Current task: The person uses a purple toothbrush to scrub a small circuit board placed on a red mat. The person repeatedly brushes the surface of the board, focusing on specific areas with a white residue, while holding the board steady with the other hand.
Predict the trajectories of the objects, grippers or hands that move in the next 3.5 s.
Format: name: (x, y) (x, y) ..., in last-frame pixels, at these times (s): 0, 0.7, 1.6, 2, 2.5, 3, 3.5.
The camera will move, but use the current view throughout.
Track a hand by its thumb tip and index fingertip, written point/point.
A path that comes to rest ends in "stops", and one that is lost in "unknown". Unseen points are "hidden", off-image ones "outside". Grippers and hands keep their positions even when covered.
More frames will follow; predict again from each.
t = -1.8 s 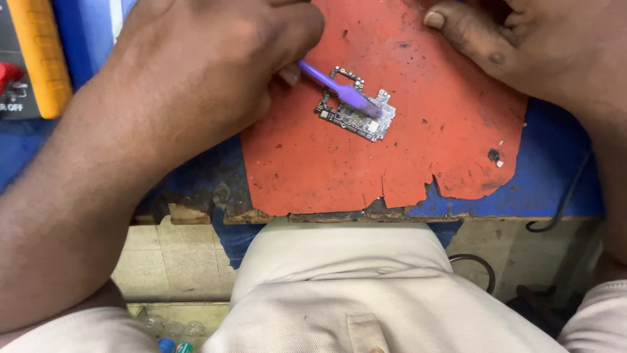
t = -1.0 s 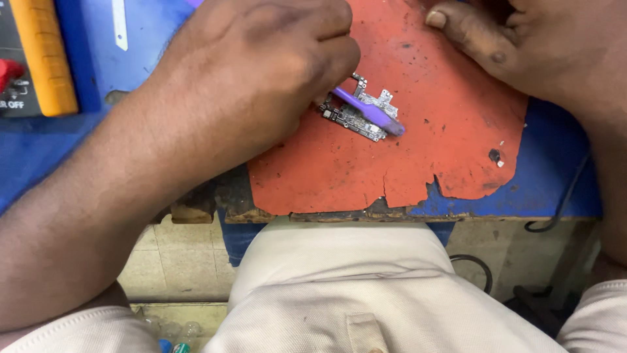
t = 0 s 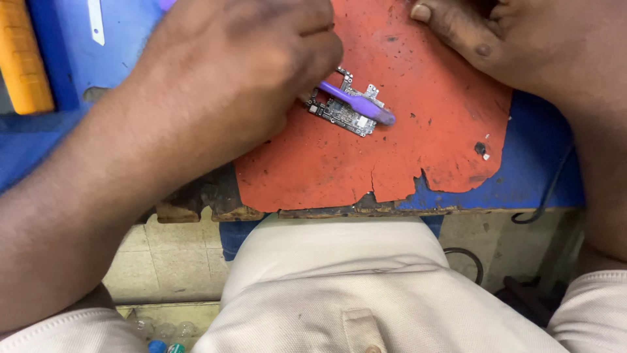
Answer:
purple toothbrush: (343, 96) (343, 85) (325, 89) (312, 75) (327, 93) (307, 84) (323, 113)
left hand: (290, 69)/(295, 67) (292, 62)/(292, 63) (260, 64)/(269, 56) (258, 66)/(264, 55) (275, 73)/(273, 69) (260, 67)/(269, 58) (274, 98)/(290, 87)
right hand: (428, 16)/(434, 8) (438, 9)/(433, 9) (434, 18)/(440, 12) (432, 13)/(443, 15) (434, 19)/(447, 21) (437, 15)/(445, 14) (430, 13)/(447, 15)

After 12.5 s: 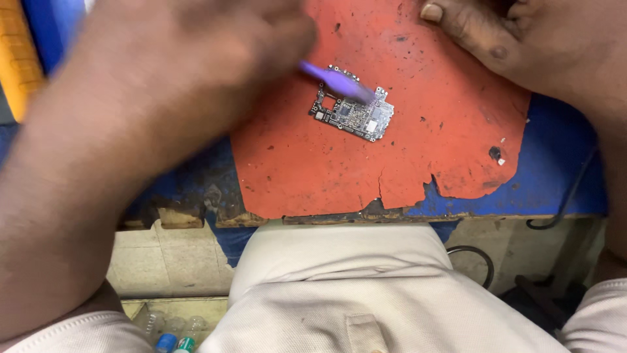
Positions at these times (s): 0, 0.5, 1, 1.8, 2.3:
purple toothbrush: (322, 75) (341, 94) (317, 65) (360, 110) hidden
left hand: (282, 68)/(269, 67) (286, 80)/(273, 77) (279, 64)/(272, 58) (306, 93)/(301, 87) unknown
right hand: (455, 12)/(445, 12) (434, 21)/(446, 14) (446, 15)/(448, 14) (438, 8)/(441, 8) (443, 13)/(443, 8)

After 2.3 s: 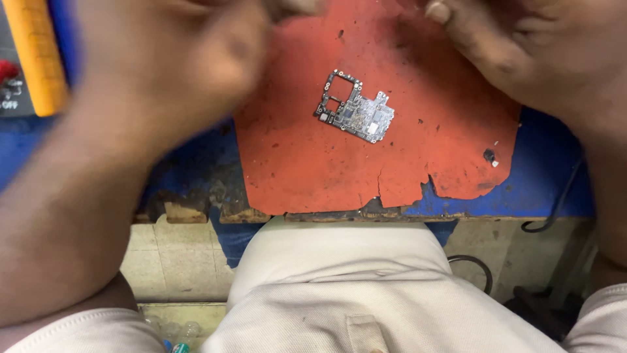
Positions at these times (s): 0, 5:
right hand: (443, 21)/(444, 17) (442, 81)/(439, 58)

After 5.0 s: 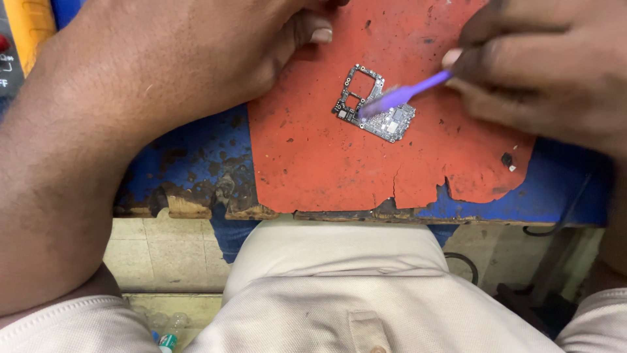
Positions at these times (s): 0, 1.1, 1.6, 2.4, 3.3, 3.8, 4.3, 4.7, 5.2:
purple toothbrush: (416, 88) (462, 72) (413, 105) (442, 82) (433, 81) (411, 95) (436, 86) (443, 83) (401, 91)
small circuit board: (375, 109) (371, 101) (370, 99) (371, 104) (369, 103) (367, 104) (370, 103) (372, 103) (365, 101)
left hand: (291, 27)/(298, 10) (327, 131)/(360, 43) (330, 131)/(366, 41) (329, 111)/(353, 64) (339, 116)/(354, 65) (331, 116)/(360, 65) (334, 116)/(349, 68) (337, 115)/(351, 70) (340, 114)/(363, 66)
right hand: (466, 81)/(466, 56) (492, 77)/(481, 46) (470, 97)/(468, 76) (473, 89)/(468, 70) (467, 88)/(466, 72) (472, 107)/(468, 93) (465, 93)/(463, 76) (474, 96)/(471, 83) (466, 104)/(467, 91)

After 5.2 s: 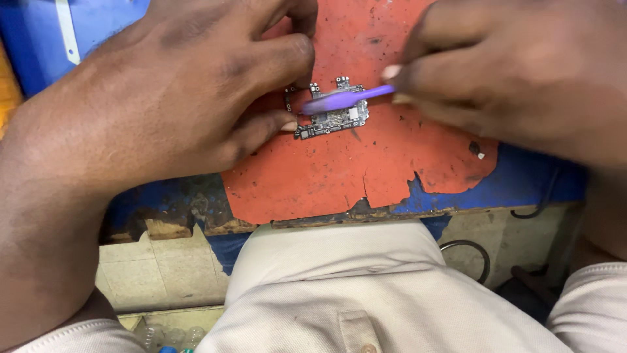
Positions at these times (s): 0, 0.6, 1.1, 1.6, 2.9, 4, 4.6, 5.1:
purple toothbrush: (362, 95) (355, 97) (406, 89) (361, 121) (380, 109) (378, 90) (359, 95) (394, 89)
left hand: (295, 127)/(309, 79) (284, 115)/(303, 76) (288, 117)/(291, 82) (278, 112)/(286, 79) (280, 112)/(289, 81) (283, 118)/(294, 83) (277, 112)/(285, 78) (283, 112)/(292, 78)
right hand: (426, 102)/(426, 89) (420, 105)/(424, 89) (431, 94)/(425, 78) (432, 125)/(421, 109) (431, 117)/(415, 102) (427, 93)/(425, 80) (419, 96)/(412, 82) (410, 89)/(409, 74)

